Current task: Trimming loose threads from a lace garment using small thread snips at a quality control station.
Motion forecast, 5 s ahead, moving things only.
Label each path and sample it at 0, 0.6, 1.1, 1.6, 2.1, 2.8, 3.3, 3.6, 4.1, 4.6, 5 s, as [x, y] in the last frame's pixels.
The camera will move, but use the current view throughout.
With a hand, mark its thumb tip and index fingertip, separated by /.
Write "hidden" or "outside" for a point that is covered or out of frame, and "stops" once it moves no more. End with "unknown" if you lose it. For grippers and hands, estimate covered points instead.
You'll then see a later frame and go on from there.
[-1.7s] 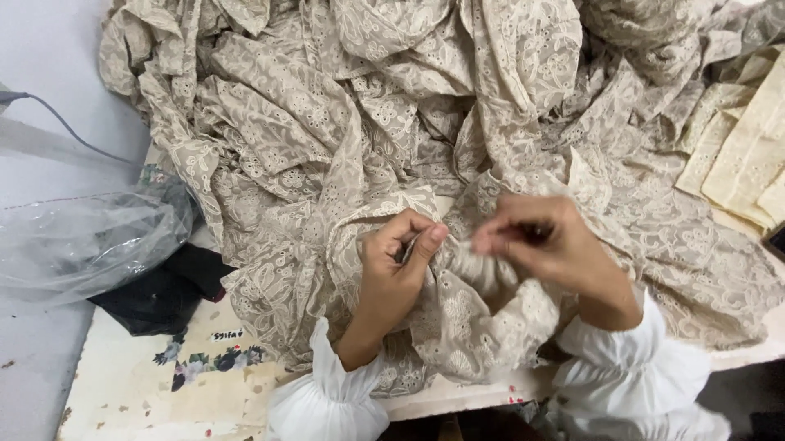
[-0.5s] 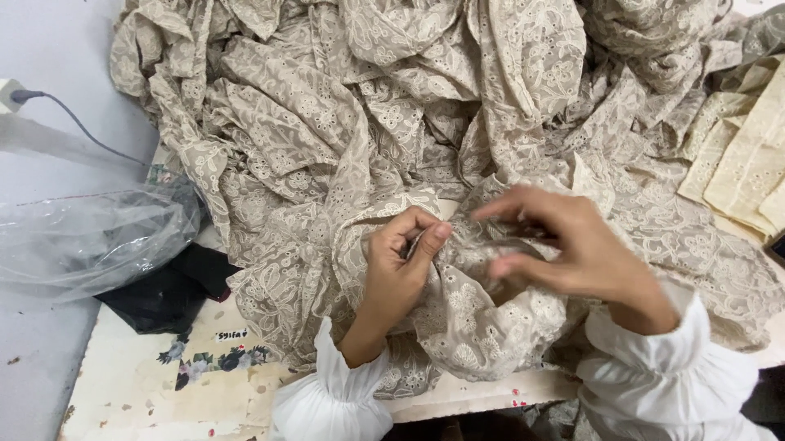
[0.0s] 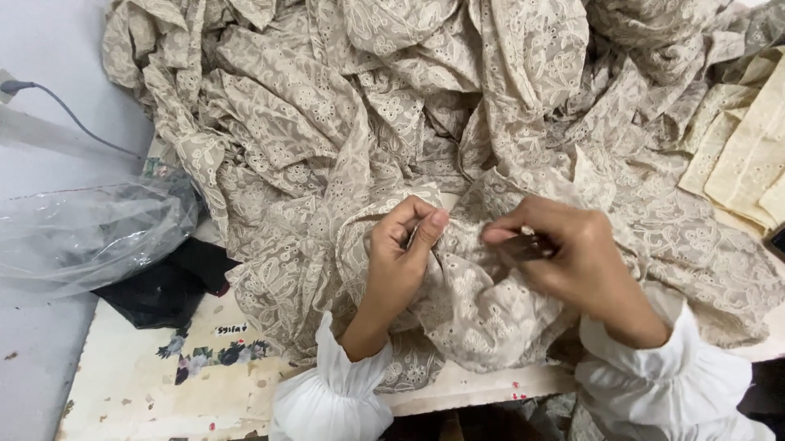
black thread snips: [525, 246] [540, 204] [512, 218] [549, 174] [566, 229] [643, 226] [665, 208] [656, 239] [613, 334] [438, 237] [703, 73]
beige lace garment: [478, 300] [480, 303] [478, 301] [464, 260] [470, 257] [512, 254] [512, 279] [526, 286] [460, 316] [455, 338] [492, 293]
left hand: [441, 217]/[441, 236] [454, 235]/[492, 224] [464, 234]/[479, 194] [426, 202]/[424, 185] [371, 177]/[312, 146] [442, 202]/[451, 193] [375, 226]/[392, 243] [485, 289]/[481, 282] [405, 359]/[386, 342] [384, 357]/[373, 354] [421, 342]/[407, 336]
right hand: [498, 242]/[489, 238] [493, 200]/[490, 188] [497, 217]/[495, 216] [518, 161]/[517, 152] [526, 220]/[521, 219] [585, 224]/[586, 243] [622, 217]/[614, 235] [617, 252]/[606, 258] [584, 338]/[575, 345] [420, 261]/[413, 232] [656, 32]/[637, 62]

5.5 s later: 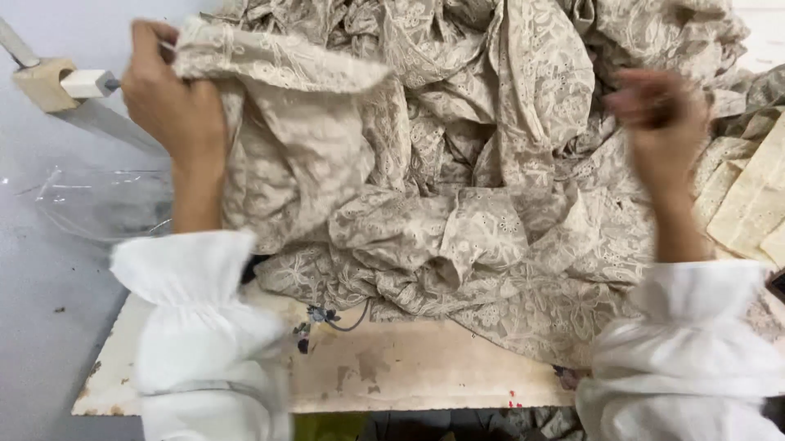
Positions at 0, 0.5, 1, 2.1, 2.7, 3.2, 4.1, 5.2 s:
black thread snips: [656, 108] [456, 168] hidden [535, 215] [659, 221] [577, 222] [633, 201] [533, 212]
beige lace garment: [331, 178] [290, 193] [440, 141] [431, 225] [447, 226] [467, 223] [431, 204] [438, 218]
left hand: [178, 72]/[170, 40] [88, 84]/[130, 67] [254, 95]/[225, 59] [356, 230]/[349, 248] [256, 177]/[265, 190] [423, 230]/[403, 193] [227, 191]/[236, 210] [404, 233]/[404, 237]
right hand: [614, 90]/[621, 82] [425, 171]/[431, 179] unknown

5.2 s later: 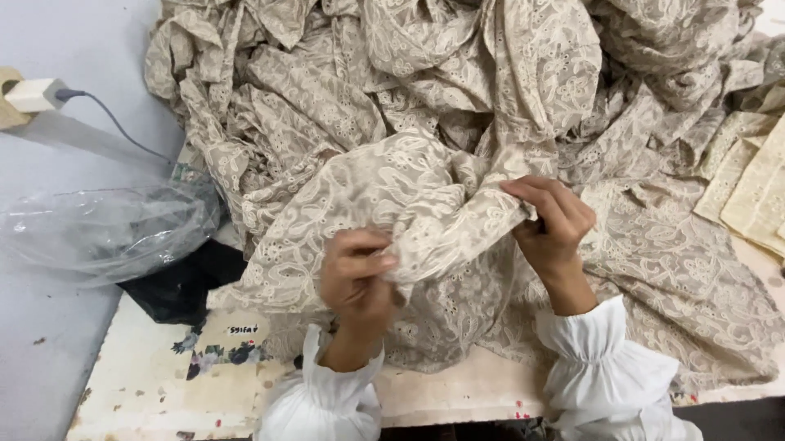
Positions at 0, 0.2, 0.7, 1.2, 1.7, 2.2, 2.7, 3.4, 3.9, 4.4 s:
black thread snips: [535, 224] [578, 221] [497, 236] [500, 214] [506, 246] [530, 262] [611, 236] [482, 269] [482, 277] [476, 266]
beige lace garment: [429, 239] [428, 240] [386, 250] [386, 253] [387, 250] [388, 253] [383, 249] [376, 252] [370, 248] [370, 247]
left hand: [391, 263]/[392, 267] [328, 250]/[324, 266] [252, 201]/[238, 215] [407, 216]/[364, 187] [413, 249]/[414, 242] [399, 242]/[407, 247] [430, 259]/[435, 268] [414, 251]/[418, 257] [421, 244]/[419, 256] [420, 242]/[419, 257]
right hand: [530, 197]/[505, 192] [572, 183]/[553, 179] [457, 226]/[459, 200] [473, 216]/[476, 226] [467, 264]/[467, 217] [502, 286]/[490, 244] [563, 241]/[567, 247] [479, 281]/[488, 249] [480, 283]/[482, 274] [472, 271]/[478, 266]

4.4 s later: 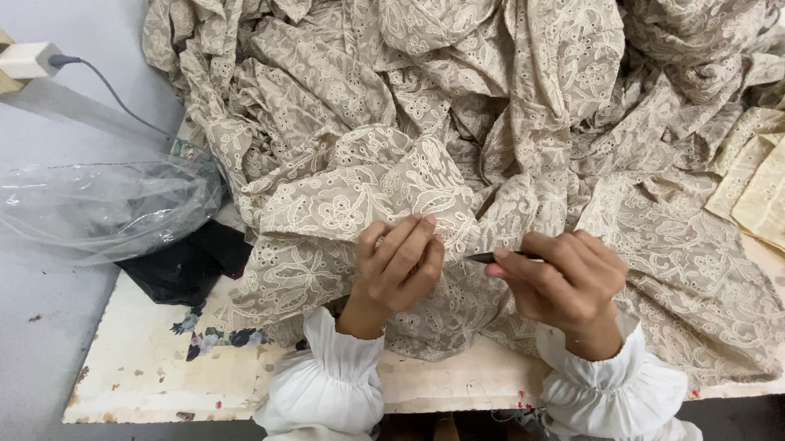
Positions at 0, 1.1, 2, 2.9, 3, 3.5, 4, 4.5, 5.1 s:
black thread snips: [497, 257] [531, 263] [504, 228] [487, 207] [500, 194] [479, 202] [688, 166] [630, 207] [606, 227]
beige lace garment: [386, 233] [395, 235] [383, 236] [396, 249] [390, 254] [386, 269] [440, 255] [438, 280] [468, 274]
left hand: [440, 230]/[438, 246] [479, 242]/[483, 241] [472, 236]/[475, 239] [324, 229]/[343, 219] [308, 242]/[320, 221] [203, 306]/[229, 293] [321, 282]/[293, 276] [348, 288]/[331, 260] [452, 231]/[455, 216]
right hand: [492, 262]/[498, 257] [496, 228]/[495, 231] [497, 232]/[510, 222] [461, 215]/[461, 207] [467, 195]/[473, 193] [456, 190]/[454, 176] [654, 119]/[659, 112] [590, 206]/[578, 212] [578, 239]/[578, 248]

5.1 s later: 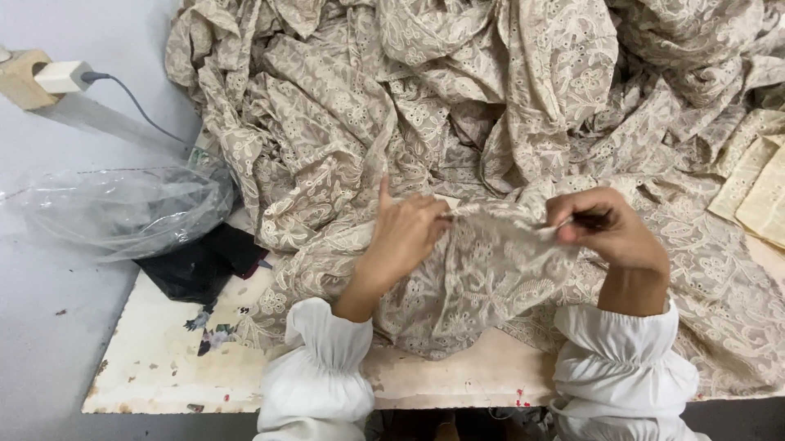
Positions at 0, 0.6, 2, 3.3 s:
black thread snips: [589, 220] [607, 203] [477, 223] [573, 302]
beige lace garment: [460, 269] [456, 271] [423, 285] [402, 249]
left hand: [446, 229]/[449, 215] [449, 257]/[438, 269] [390, 215]/[411, 209] [259, 181]/[251, 155]
right hand: [563, 233]/[564, 242] [572, 216]/[568, 225] [440, 245]/[443, 233] [555, 286]/[565, 272]

